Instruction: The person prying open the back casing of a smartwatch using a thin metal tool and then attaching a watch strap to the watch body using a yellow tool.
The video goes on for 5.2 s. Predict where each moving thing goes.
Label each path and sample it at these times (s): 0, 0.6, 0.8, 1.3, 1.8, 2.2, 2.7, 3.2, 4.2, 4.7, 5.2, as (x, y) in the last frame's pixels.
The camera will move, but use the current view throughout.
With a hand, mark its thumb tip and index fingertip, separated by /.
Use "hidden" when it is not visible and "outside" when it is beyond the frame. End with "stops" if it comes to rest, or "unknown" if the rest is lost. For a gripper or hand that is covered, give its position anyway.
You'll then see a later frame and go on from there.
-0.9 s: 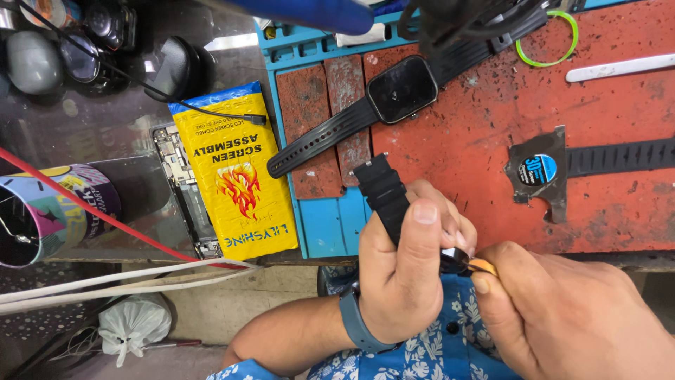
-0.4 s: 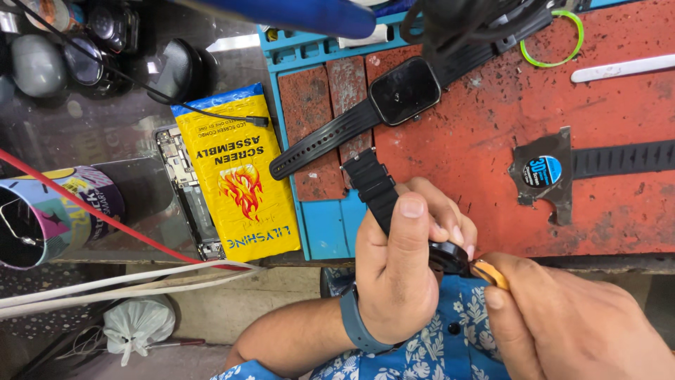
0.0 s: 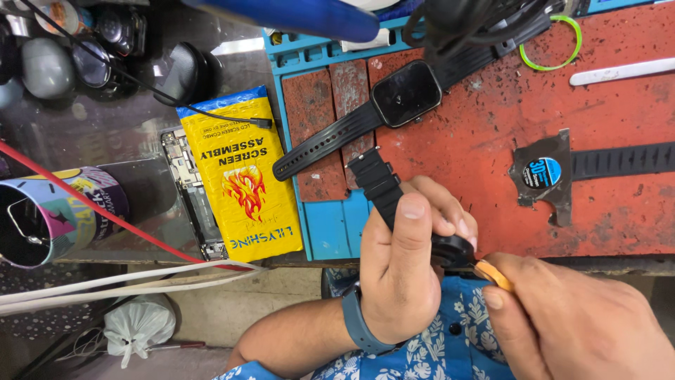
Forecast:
round black smartwatch with buckle strap: (437, 245) (447, 248) (493, 234) (487, 248) (493, 243) (490, 242) (471, 241) (470, 247) (470, 237) (482, 203) (445, 204)
yellow-orange utility knife: (495, 277) (545, 267) (586, 304) (598, 342) (638, 327) (623, 344) (565, 350) (540, 350) (556, 341) (551, 287) (569, 236)
left hand: (407, 208)/(439, 235) (422, 240)/(483, 261) (459, 260)/(480, 243) (471, 273)/(483, 240) (484, 259)/(483, 228) (475, 257)/(480, 225) (457, 263)/(487, 221) (455, 260)/(490, 226) (459, 258)/(485, 210) (456, 238)/(447, 153) (408, 241)/(369, 171)
right hand: (490, 298)/(499, 261) (487, 277)/(501, 242) (502, 275)/(540, 253) (510, 284)/(556, 277) (511, 272)/(577, 267) (512, 275)/(566, 270) (501, 306)/(524, 287) (510, 315)/(512, 289) (496, 294)/(519, 285) (529, 243)/(539, 240) (525, 231)/(564, 205)

